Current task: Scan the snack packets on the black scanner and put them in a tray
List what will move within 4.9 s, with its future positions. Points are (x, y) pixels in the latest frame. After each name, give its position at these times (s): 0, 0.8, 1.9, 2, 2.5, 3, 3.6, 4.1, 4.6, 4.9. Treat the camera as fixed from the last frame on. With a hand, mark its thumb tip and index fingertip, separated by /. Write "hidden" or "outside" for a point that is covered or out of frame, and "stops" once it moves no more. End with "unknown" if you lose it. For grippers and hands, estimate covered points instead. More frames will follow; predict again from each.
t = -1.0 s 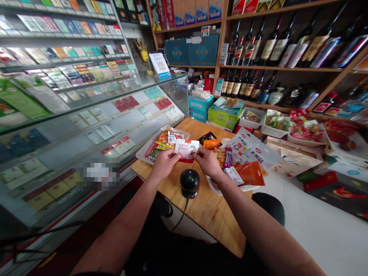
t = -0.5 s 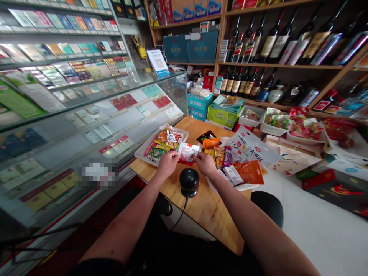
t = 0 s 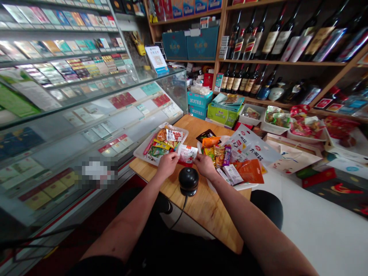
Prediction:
white and orange-red snack packet: (187, 154) (193, 150) (221, 138) (221, 138) (219, 141) (211, 140) stops
thin dark snack stick packet: hidden hidden hidden hidden hidden hidden (164, 157) (162, 155) (176, 153) (184, 154)
left hand: (179, 156)/(180, 160) (184, 152)/(185, 155) (216, 138)/(216, 138) (215, 138)/(216, 139) (216, 143)/(219, 142) (193, 145)/(194, 146) (163, 158)/(161, 157) (163, 152)/(163, 149) (169, 152)/(168, 152) (177, 154)/(178, 155)
right hand: (194, 160)/(193, 162) (199, 158)/(198, 160) (230, 136)/(228, 133) (229, 137)/(228, 135) (227, 137)/(225, 136) (216, 138)/(214, 137) (182, 153)/(182, 154) (182, 155)/(181, 155) (182, 151)/(183, 154) (192, 151)/(192, 155)

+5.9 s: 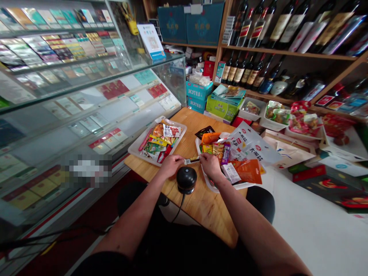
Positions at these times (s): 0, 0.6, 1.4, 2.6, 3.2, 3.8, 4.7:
thin dark snack stick packet: (191, 160) (192, 160) (204, 158) (204, 153) stops
green and white snack packet: (152, 149) (152, 149) (152, 149) (150, 148) (151, 149) (170, 149) (185, 182)
left hand: (185, 160)/(186, 161) (186, 158)/(186, 159) (209, 149)/(210, 150) (164, 156)/(163, 156) (159, 156)/(162, 148) (163, 157)/(163, 147) (179, 208)/(177, 199)
right hand: (201, 157)/(199, 160) (203, 157)/(200, 160) (217, 167)/(217, 164) (205, 163)/(203, 162) (202, 163)/(199, 162) (188, 160)/(187, 159) (194, 202)/(193, 203)

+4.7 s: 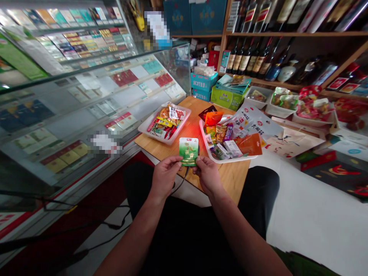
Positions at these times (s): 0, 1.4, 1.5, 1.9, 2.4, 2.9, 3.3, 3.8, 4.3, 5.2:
green and white snack packet: (189, 151) (180, 149) (179, 149) (180, 140) (187, 126) (191, 127) (192, 130) (193, 131) (194, 131) (203, 127)
left hand: (182, 163)/(181, 158) (181, 161)/(183, 158) (178, 160)/(182, 157) (176, 146)/(180, 148) (181, 130)/(180, 136) (182, 130)/(183, 133) (183, 133)/(184, 135) (185, 134)/(186, 136) (186, 134)/(187, 135) (193, 126)/(194, 127)
right hand: (196, 157)/(195, 161) (186, 165)/(182, 159) (186, 165)/(183, 159) (187, 146)/(189, 145) (193, 128)/(194, 134) (197, 130)/(199, 135) (198, 134)/(197, 136) (199, 136)/(198, 140) (200, 137)/(199, 140) (205, 132)/(206, 136)

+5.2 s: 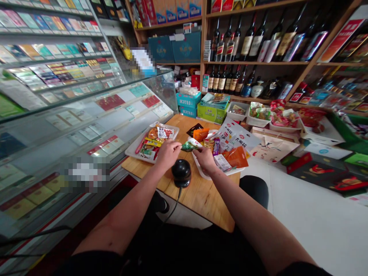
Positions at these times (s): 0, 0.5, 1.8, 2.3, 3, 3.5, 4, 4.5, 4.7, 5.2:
green and white snack packet: (191, 145) (218, 147) (230, 152) stops
white chocolate snack packet: (165, 133) (165, 133) (165, 133) (165, 133) (165, 133) (165, 133) (163, 132) (162, 131) (163, 131) (175, 142)
left hand: (181, 146)/(182, 147) (207, 148)/(209, 149) (222, 173)/(225, 170) (207, 191)/(209, 182) (194, 181)/(198, 174) (161, 140)/(160, 138) (158, 133)/(156, 136) (156, 134)/(159, 134) (161, 139)/(164, 138) (156, 142)/(158, 138)
right hand: (194, 150)/(195, 154) (225, 152)/(226, 154) (240, 165)/(240, 167) (214, 177)/(215, 173) (211, 163)/(214, 161) (204, 157)/(203, 159) (178, 138)/(178, 140) (157, 129)/(160, 132) (161, 132)/(163, 134) (177, 141)/(179, 144)

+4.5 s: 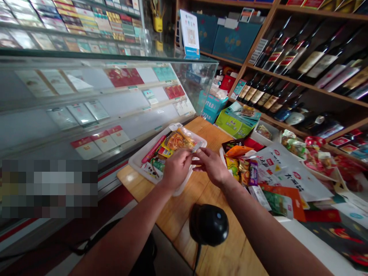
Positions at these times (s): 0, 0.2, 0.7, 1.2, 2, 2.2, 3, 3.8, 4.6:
white chocolate snack packet: (195, 149) (198, 150) (224, 185) (231, 184) (226, 186) (226, 185) (242, 189) (268, 179) (257, 175)
left hand: (191, 156)/(194, 156) (197, 169)/(202, 166) (202, 186)/(198, 170) (218, 191)/(214, 188) (215, 190)/(211, 190) (214, 185)/(211, 185) (230, 189)/(227, 181) (264, 182)/(257, 173) (189, 160)/(182, 153)
right hand: (195, 149)/(193, 151) (199, 155)/(198, 156) (243, 198)/(235, 196) (244, 198)/(239, 192) (242, 196)/(241, 198) (247, 198)/(242, 196) (262, 202)/(257, 188) (280, 192)/(278, 179) (249, 195)/(244, 188)

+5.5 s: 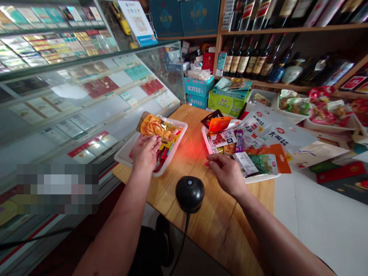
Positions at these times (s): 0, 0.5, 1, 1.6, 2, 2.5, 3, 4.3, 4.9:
gold foil snack packet: (155, 126) (191, 143) (203, 152) (206, 142) (203, 143) (202, 145) (200, 149) (232, 138) (218, 140)
left hand: (157, 137)/(154, 137) (183, 149)/(181, 149) (192, 161)/(196, 154) (190, 156)/(192, 150) (192, 156)/(193, 152) (189, 155)/(188, 154) (183, 155)/(183, 155) (191, 152)/(193, 150) (180, 151)/(183, 150)
right hand: (211, 162)/(208, 159) (204, 167)/(205, 152) (224, 150)/(212, 153) (215, 159)/(215, 158) (212, 159)/(211, 160) (210, 161)/(208, 162) (206, 166)/(202, 167) (240, 151)/(237, 150) (214, 147)/(214, 150)

